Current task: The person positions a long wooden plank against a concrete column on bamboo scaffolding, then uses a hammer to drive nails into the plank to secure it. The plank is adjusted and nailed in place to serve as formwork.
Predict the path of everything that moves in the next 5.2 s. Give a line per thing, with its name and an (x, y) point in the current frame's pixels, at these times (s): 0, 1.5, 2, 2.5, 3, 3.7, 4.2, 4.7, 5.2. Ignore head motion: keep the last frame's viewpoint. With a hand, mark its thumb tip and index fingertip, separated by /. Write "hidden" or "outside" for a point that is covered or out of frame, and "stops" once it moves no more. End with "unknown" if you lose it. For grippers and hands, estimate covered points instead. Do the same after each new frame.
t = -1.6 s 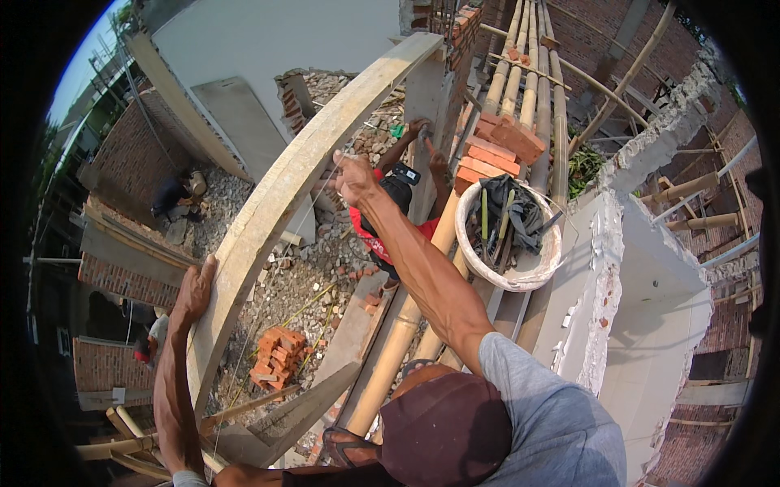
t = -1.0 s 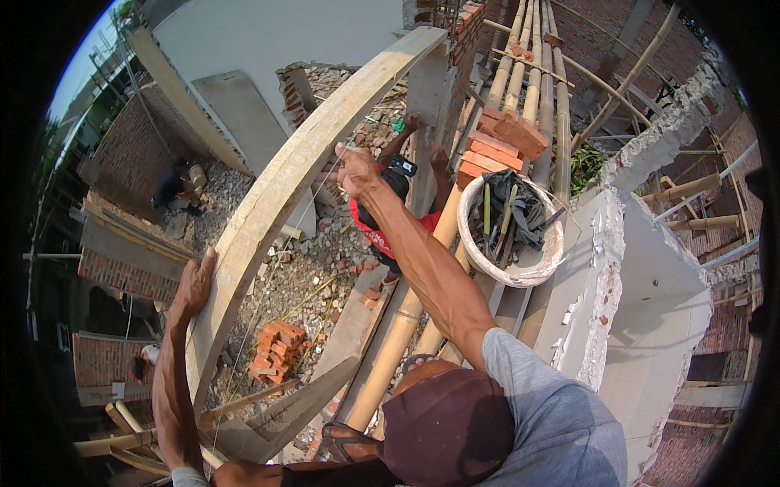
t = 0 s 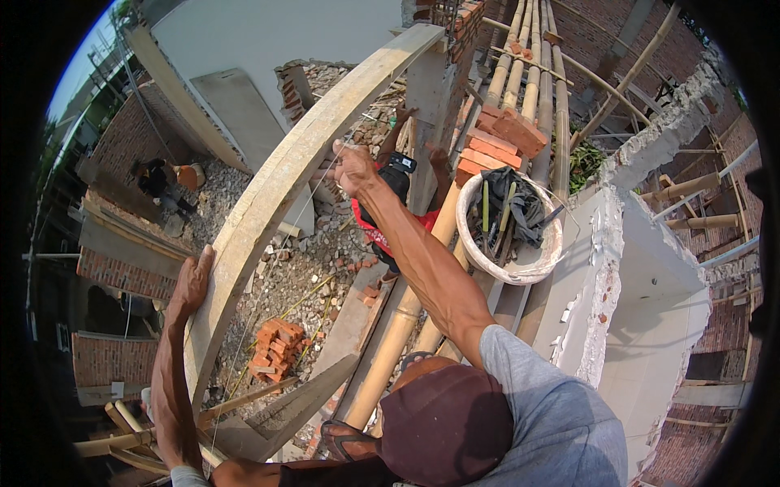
long wooden plank: (275, 184) (276, 184) (275, 185) (277, 185) (270, 211) (232, 273) (234, 277) (240, 289) (255, 289)
left hand: (209, 248)/(202, 273) (209, 248)/(201, 273) (208, 248)/(202, 269) (207, 249)/(201, 277) (215, 243)/(220, 278) (211, 232)/(215, 245) (211, 235)/(217, 247) (214, 235)/(222, 247) (221, 247)/(229, 256)
right hand: (333, 139)/(328, 134) (334, 140)/(328, 135) (335, 141)/(327, 136) (336, 141)/(326, 138) (343, 139)/(338, 133) (341, 128)/(335, 124) (342, 123)/(334, 124) (351, 116)/(343, 117) (358, 122)/(349, 126)

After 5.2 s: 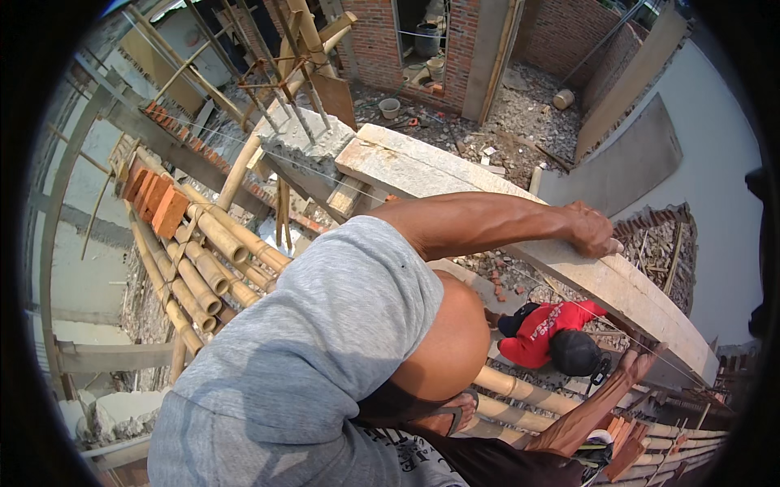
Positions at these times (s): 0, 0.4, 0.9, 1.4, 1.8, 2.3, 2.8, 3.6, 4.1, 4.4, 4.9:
long wooden plank: (558, 256) (549, 253) (550, 257) (547, 260) (545, 254) (504, 227) (461, 210) (467, 222) (466, 217) stops
left hand: (620, 250)/(597, 238) (624, 249)/(600, 242) (620, 254)/(592, 249) (617, 260)/(591, 252) (557, 181)/(535, 176) (380, 213)/(407, 208) (372, 202)/(395, 192) stops
right hand: (666, 344)/(661, 329) (668, 345)/(665, 331) (663, 347)/(660, 333) (663, 349)/(659, 334) (643, 363)/(638, 349) (672, 362)/(676, 359) (495, 285)/(523, 205) (518, 278)/(529, 213) (530, 275)/(532, 213) (516, 274)/(531, 212) (519, 274)/(530, 213)

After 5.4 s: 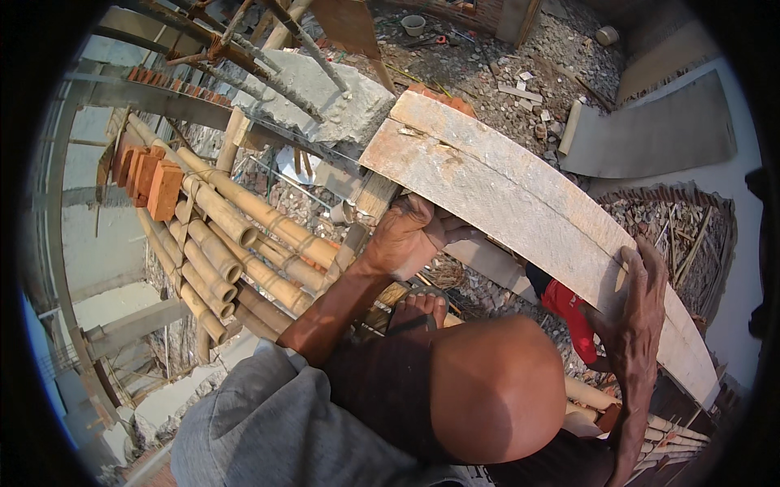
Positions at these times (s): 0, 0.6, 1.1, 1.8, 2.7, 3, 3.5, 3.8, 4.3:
long wooden plank: (539, 217) (604, 257) (613, 266) (653, 295) (631, 245) (642, 234) (645, 213) (640, 214) (638, 240)
left hand: (423, 199)/(454, 170) (469, 230)/(480, 188) (451, 195)/(458, 146) (448, 179)/(467, 128) (504, 145)/(521, 101) (535, 150)/(529, 119) (517, 118)/(500, 106) (528, 123)/(509, 114) (529, 143)/(510, 132)
right hand: (589, 309)/(629, 248) (674, 479)/(671, 432) unknown

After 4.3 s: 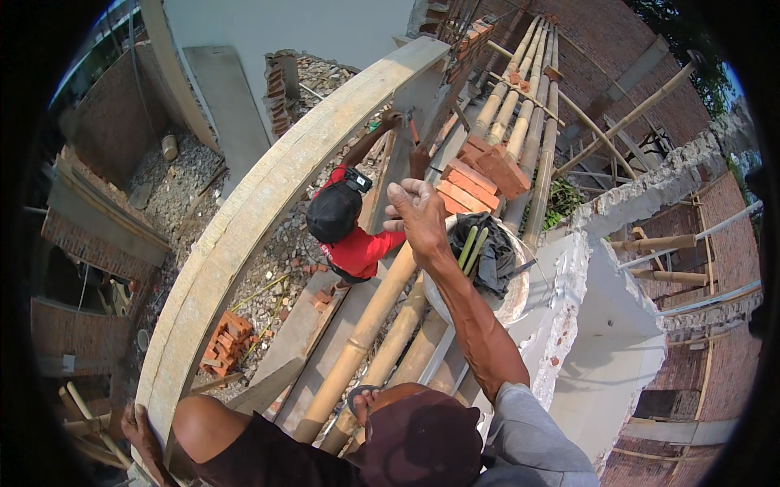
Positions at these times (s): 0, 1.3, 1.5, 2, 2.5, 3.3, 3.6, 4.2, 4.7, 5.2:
long wooden plank: (253, 217) (216, 307) (214, 311) (196, 312) stops
claw hammer: hidden hidden hidden outside outside outside (270, 391) (434, 299) (403, 351) hidden
left hand: (137, 405)/(142, 404) (175, 446)/(167, 442) (174, 446)/(165, 442) outside outside outside (275, 416)/(268, 417) outside outside outside
right hand: (397, 188)/(402, 189) (367, 256)/(366, 260) (366, 248)/(364, 251) (321, 263)/(330, 260) (306, 298)/(313, 292) (318, 333)/(322, 323) (279, 382)/(283, 377) (400, 323)/(409, 322) (325, 364)/(332, 352) (317, 355)/(324, 342)

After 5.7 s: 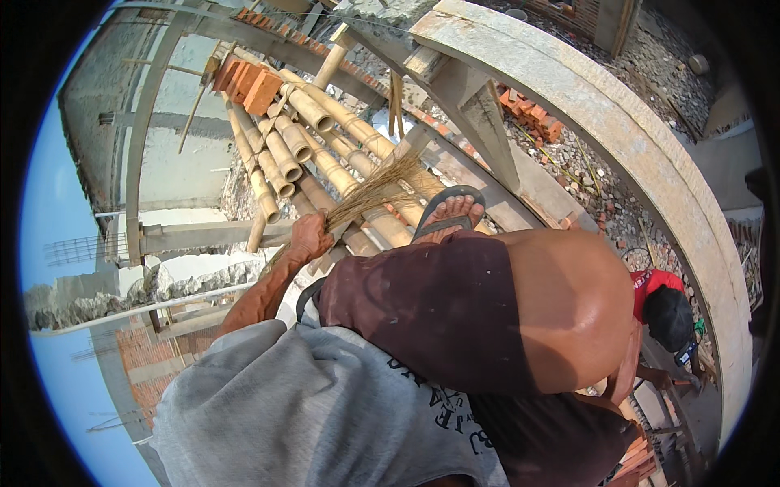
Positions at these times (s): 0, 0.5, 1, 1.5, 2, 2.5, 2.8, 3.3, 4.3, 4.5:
bundle of tie wire: (341, 214) (241, 160) (302, 82) (319, 97) (313, 102) (285, 114) (252, 140) (267, 139) stops
strand of tie wire: hidden hidden hidden hidden (359, 116) (320, 126) (399, 156) (380, 128) (448, 125) (466, 146)
left hand: (326, 235)/(321, 220) (233, 124)/(235, 133) (279, 69)/(283, 70) (297, 82)/(305, 86) (294, 85)/(304, 86) (261, 96)/(266, 97) (246, 120)/(249, 125) (308, 113)/(296, 105) (345, 100)/(351, 92) (350, 101)/(350, 94)
right hand: (599, 319)/(606, 324) (596, 275)/(593, 282) (418, 110)/(424, 106) (381, 98)/(378, 103) (362, 114)/(364, 121) (350, 123)/(352, 135) (429, 123)/(448, 155) (413, 112)/(426, 134) (594, 189)/(588, 190) (642, 222)/(639, 224)

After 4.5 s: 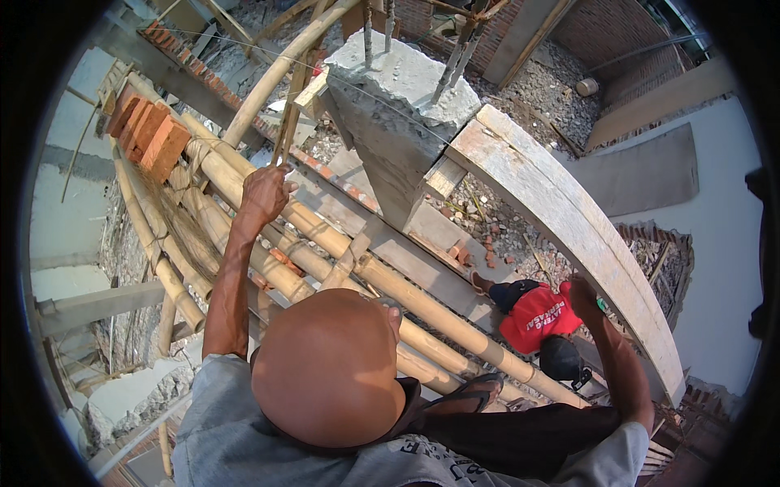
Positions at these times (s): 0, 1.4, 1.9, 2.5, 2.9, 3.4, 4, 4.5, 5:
strand of tie wire: (427, 237) hidden (395, 196) (401, 193) (394, 194) (397, 187) (395, 180) (373, 173) (375, 164)
left hand: (291, 180)/(289, 170) (309, 92)/(314, 91) (347, 178)/(350, 166) (357, 189)/(370, 177) (367, 197)/(380, 188) (372, 194)/(385, 184) (383, 187)/(378, 174) (315, 127)/(323, 128) (310, 85)/(330, 78)
right hand: (570, 275)/(565, 275) (514, 260)/(512, 267) (457, 198)/(450, 196) (426, 192)/(424, 186) (421, 194)/(423, 188) (414, 202)/(425, 196) (414, 212)/(414, 202) stops

